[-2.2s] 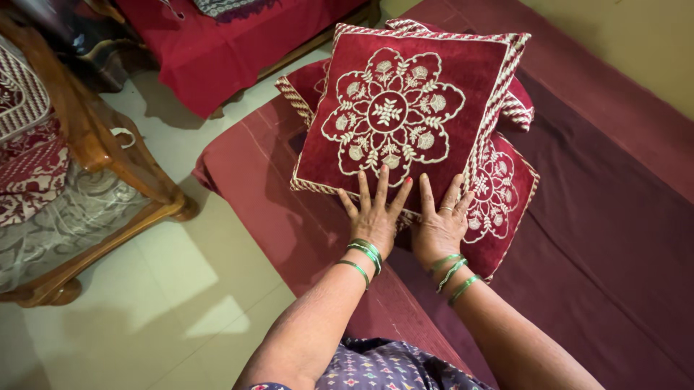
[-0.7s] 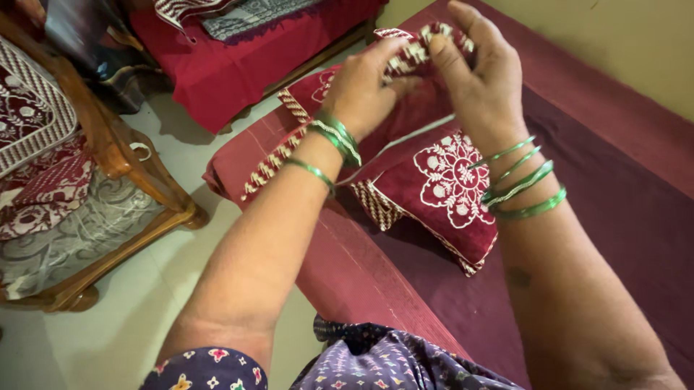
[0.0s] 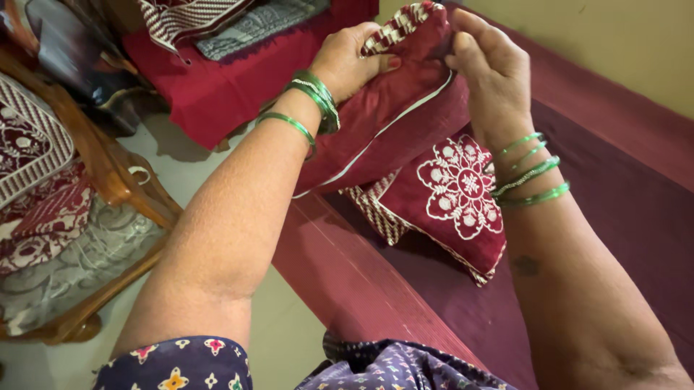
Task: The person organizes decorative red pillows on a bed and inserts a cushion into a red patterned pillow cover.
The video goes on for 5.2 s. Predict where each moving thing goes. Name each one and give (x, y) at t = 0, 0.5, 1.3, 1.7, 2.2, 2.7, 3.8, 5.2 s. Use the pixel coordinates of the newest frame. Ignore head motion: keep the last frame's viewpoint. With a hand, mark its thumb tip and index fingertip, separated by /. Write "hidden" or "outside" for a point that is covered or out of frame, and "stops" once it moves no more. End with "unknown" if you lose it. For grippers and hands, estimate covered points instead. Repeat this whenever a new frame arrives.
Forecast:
red embroidered pillow cover: (380, 117) (380, 120) (386, 112) (393, 126) (403, 133) (422, 127) (415, 111) (405, 135)
left hand: (398, 63)/(388, 43) (405, 62)/(393, 43) (409, 59)/(397, 37) (459, 62)/(419, 30) (452, 56)/(424, 30) (445, 46)/(427, 22) (454, 64)/(426, 26) (461, 55)/(486, 26)
right hand: (457, 42)/(454, 17) (452, 85)/(466, 55) (432, 107)/(455, 94) (443, 102)/(456, 84) (445, 108)/(448, 108) (321, 203)/(319, 189) (386, 155)/(390, 152) (424, 115)/(443, 108)

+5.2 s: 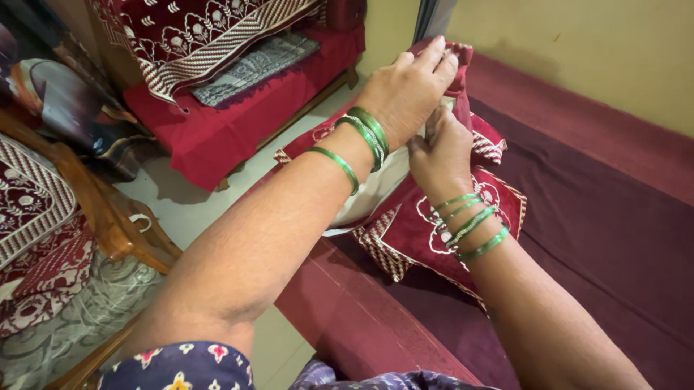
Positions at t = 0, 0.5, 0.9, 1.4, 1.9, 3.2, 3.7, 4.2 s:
red embroidered pillow cover: (396, 157) (388, 154) (380, 166) (373, 177) (358, 173) (385, 119) (374, 128) (382, 110)
maroon and cream inner cushion: (380, 186) (382, 183) (379, 191) (377, 196) (388, 189) (398, 161) (362, 173) (366, 171)
left hand: (430, 80)/(446, 53) (431, 81)/(440, 76) (430, 118)/(432, 113) (437, 127)/(437, 121) (434, 101)/(428, 99) (378, 168)/(343, 101) (304, 154)/(294, 144) (303, 156)/(297, 143)
right hand: (411, 137)/(426, 128) (406, 151)/(430, 149) (415, 161)/(418, 163) (411, 163)/(413, 164) (412, 177)/(421, 180) (418, 120)/(434, 138) (428, 121)/(438, 122) (330, 171)/(320, 145)

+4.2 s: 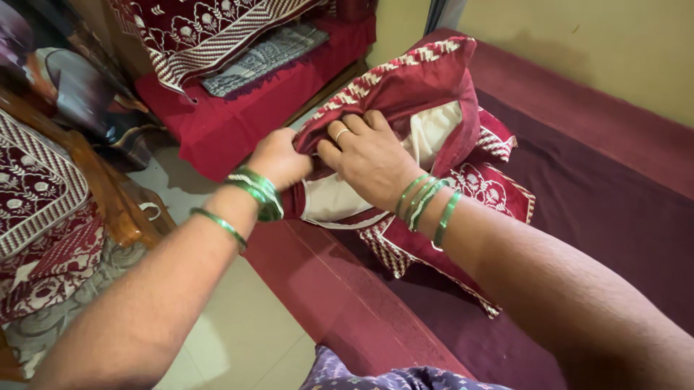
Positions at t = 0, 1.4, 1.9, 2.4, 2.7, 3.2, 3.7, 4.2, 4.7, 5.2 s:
red embroidered pillow cover: (390, 114) (405, 110) (408, 110) (420, 141) (432, 143) (452, 152) (477, 177) (492, 186) (434, 192) (398, 230)
maroon and cream inner cushion: (374, 173) (375, 168) (371, 165) (388, 189) (396, 192) (415, 206) (431, 222) (472, 224) (441, 248) (439, 240)
left hand: (312, 159)/(306, 146) (307, 123)/(308, 108) (311, 121)/(317, 104) (325, 148)/(305, 145) (330, 158)/(317, 149) (336, 159)/(342, 136) (405, 192)/(425, 112) (507, 143)/(509, 145) (517, 213)/(586, 192) (486, 191)/(501, 187)
right hand: (339, 173)/(329, 148) (363, 181)/(367, 150) (380, 167)/(391, 145) (384, 190)/(389, 165) (371, 212)/(380, 163) (391, 218)/(371, 176) (401, 252)/(402, 219) (400, 267)/(386, 245) (383, 269)/(369, 255) (382, 278)/(371, 269)

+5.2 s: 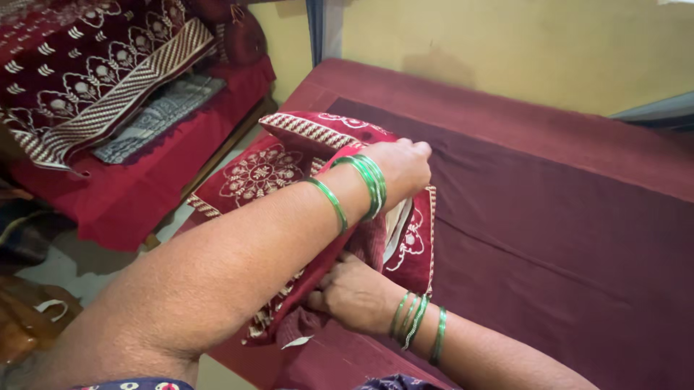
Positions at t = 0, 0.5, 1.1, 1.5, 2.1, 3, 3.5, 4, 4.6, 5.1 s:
red embroidered pillow cover: (325, 255) (322, 244) (329, 253) (322, 231) (320, 239) (348, 257) (337, 274) (339, 273) (323, 245) (329, 254)
maroon and cream inner cushion: (363, 251) (357, 250) (362, 280) (362, 276) (365, 268) (440, 239) (441, 214) (443, 223) (445, 214) (447, 206)
left hand: (389, 192)/(401, 183) (372, 191)/(380, 184) (392, 199)/(402, 181) (382, 185)/(380, 177) (352, 175)/(353, 167) (307, 179)/(301, 181) (252, 170)/(263, 174) (233, 187)/(249, 186) (191, 146)/(202, 153) (212, 164)/(218, 169)
right hand: (322, 308)/(309, 303) (354, 312)/(332, 294) (372, 231)/(395, 207) (382, 229)/(394, 230) (391, 252)/(404, 254) (414, 261)/(411, 250) (414, 262)/(421, 229) (427, 258)/(427, 243) (417, 224)/(416, 212) (432, 228)/(428, 213)

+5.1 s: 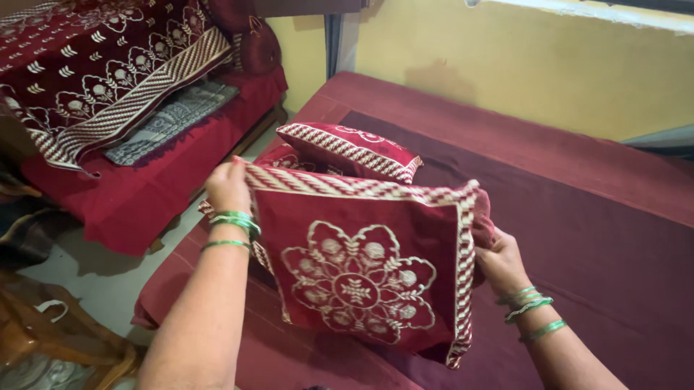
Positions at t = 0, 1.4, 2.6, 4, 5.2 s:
red embroidered pillow cover: (356, 262) (377, 256) (340, 232) (318, 221) (316, 180)
maroon and cream inner cushion: (483, 222) hidden (443, 235) (381, 238) (349, 198)
left hand: (239, 161)/(244, 167) (294, 286)/(291, 264) (208, 224)/(223, 221) (339, 256)/(333, 218) (274, 246)/(264, 198)
right hand: (465, 243)/(461, 227) (469, 268)/(453, 271) (422, 275)/(411, 275) (356, 262)/(358, 275) (313, 244)/(314, 242)

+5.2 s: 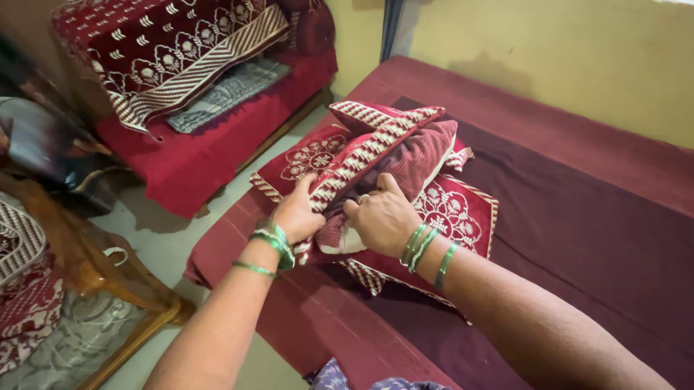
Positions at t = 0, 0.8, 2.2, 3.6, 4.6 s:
red embroidered pillow cover: (363, 160) (349, 161) (362, 172) (376, 188) (390, 184)
maroon and cream inner cushion: (396, 179) (379, 181) (384, 227) (395, 248) (406, 247)
left hand: (319, 220)/(313, 174) (316, 243)/(305, 223) (315, 197)/(311, 172) (324, 190)/(319, 182) (337, 170)/(332, 168)
right hand: (357, 220)/(358, 218) (341, 208)/(341, 197) (363, 231)/(360, 214) (381, 275)/(356, 241) (374, 276)/(354, 237)

